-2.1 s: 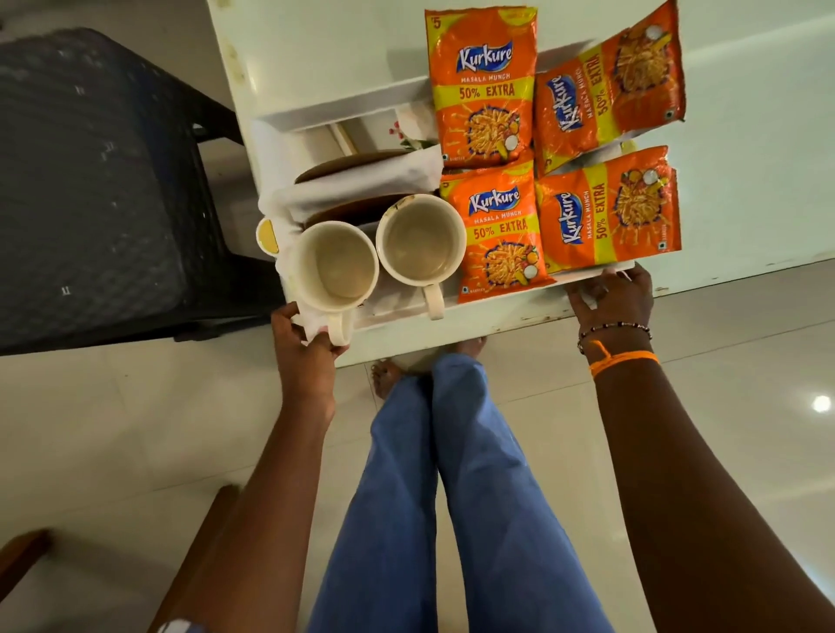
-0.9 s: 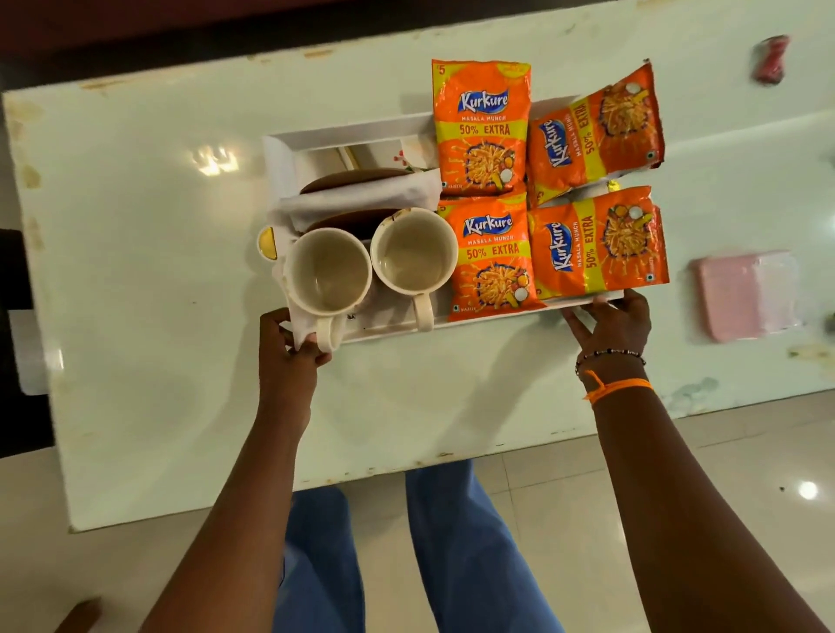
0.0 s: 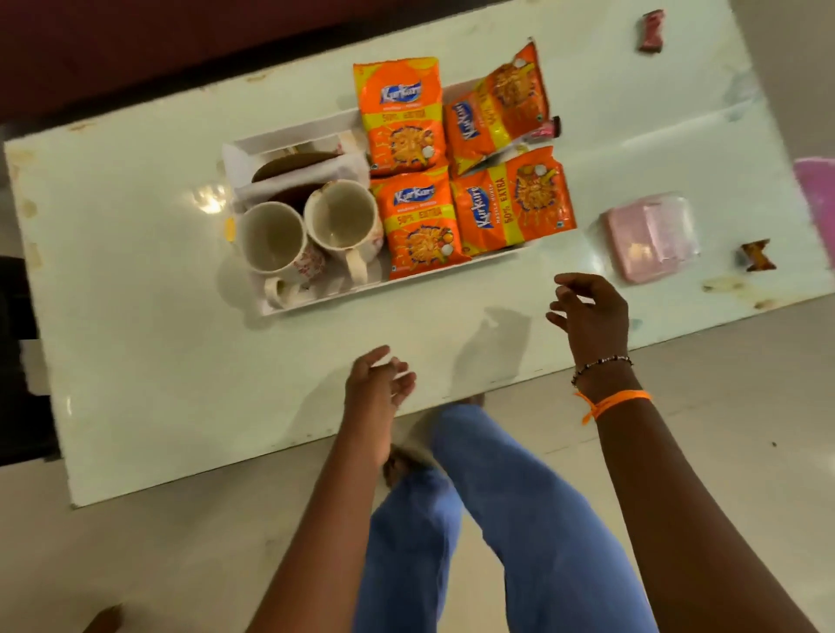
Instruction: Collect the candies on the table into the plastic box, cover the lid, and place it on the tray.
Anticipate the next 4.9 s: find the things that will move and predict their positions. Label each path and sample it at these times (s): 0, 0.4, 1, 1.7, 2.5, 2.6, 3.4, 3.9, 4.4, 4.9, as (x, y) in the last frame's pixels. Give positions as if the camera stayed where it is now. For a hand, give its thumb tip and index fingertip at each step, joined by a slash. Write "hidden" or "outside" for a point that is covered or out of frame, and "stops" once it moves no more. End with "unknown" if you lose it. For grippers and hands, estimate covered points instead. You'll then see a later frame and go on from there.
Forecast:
clear plastic box: (655, 238) (655, 228) (637, 214) (626, 223) (559, 185) (578, 183) (647, 209) (649, 212) (630, 180) (624, 150)
pink plastic lid: (645, 240) (646, 227) (654, 178) (645, 188) (661, 171) stops
red wrapped candy: (544, 129) (544, 129) (544, 129) (544, 129) (594, 137) (634, 127) (677, 195) (675, 198) (656, 166) (652, 126)
brown and gold wrapped candy: (757, 255) (757, 255) (757, 255) (757, 255) (757, 255) (757, 255) (759, 254) (717, 202) (642, 156) (633, 119)
left hand: (397, 365)/(393, 346) (557, 323)/(568, 318) (669, 203)/(613, 196) (652, 240)/(606, 192) (590, 217)/(536, 165) (603, 218)/(565, 154) (667, 245)/(635, 171) (669, 246)/(634, 173) (658, 202)/(615, 144) (655, 162)/(617, 105)
right hand: (562, 292)/(556, 281) (635, 248)/(679, 193) (681, 199)/(688, 187) (666, 175)/(649, 171) (591, 141)/(581, 135) (625, 131)/(622, 120) (757, 257)/(757, 227) (720, 193)/(726, 183) (698, 137)/(681, 133) (648, 71)/(634, 46)

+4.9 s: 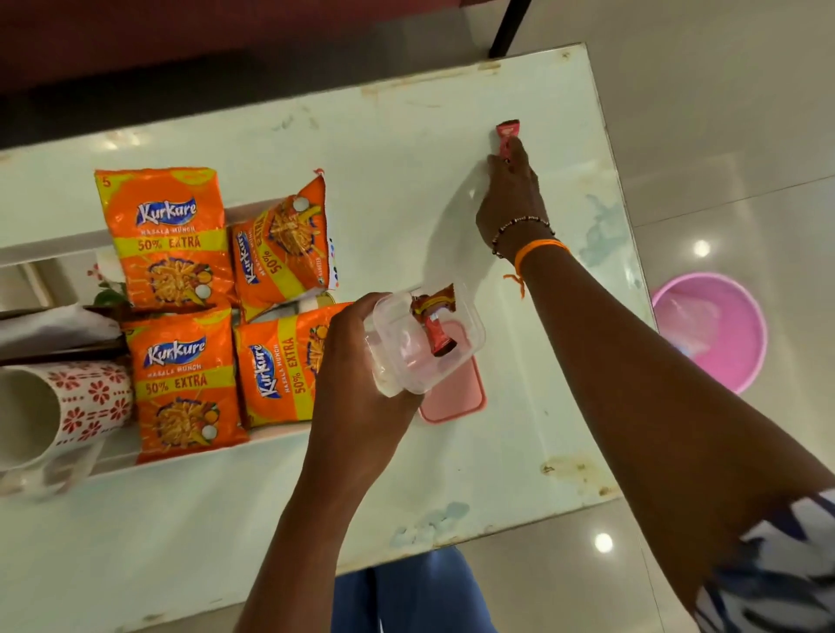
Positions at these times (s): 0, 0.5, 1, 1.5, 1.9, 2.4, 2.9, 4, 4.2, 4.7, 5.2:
clear plastic box: (423, 338) (423, 356) (380, 384) (325, 407) (312, 414) (318, 446) (247, 463) outside outside outside (11, 272)
pink plastic lid: (451, 389) (451, 389) (451, 389) (432, 379) (433, 369) (322, 459) (221, 503) outside outside outside outside
red wrapped candy: (436, 334) (433, 356) (389, 401) (346, 427) (329, 429) hidden hidden hidden hidden hidden hidden
brown and gold wrapped candy: (433, 301) (434, 321) (396, 351) (343, 375) (338, 393) hidden hidden hidden hidden hidden hidden
red wrapped candy: (508, 137) (507, 283) (368, 383) (320, 417) (306, 425) hidden hidden hidden hidden hidden hidden
left hand: (445, 373)/(398, 296) (441, 392)/(398, 316) (401, 430)/(340, 339) (340, 467)/(274, 372) (326, 471)/(274, 376) (330, 495)/(302, 375) (260, 524)/(213, 395) outside outside outside outside
right hand: (497, 201)/(488, 164) (503, 287)/(520, 280) (488, 359)/(492, 348) (413, 361)/(446, 308) (495, 342)/(469, 337) (379, 489)/(373, 367) (299, 521)/(286, 397) outside outside outside (66, 256)/(79, 243)

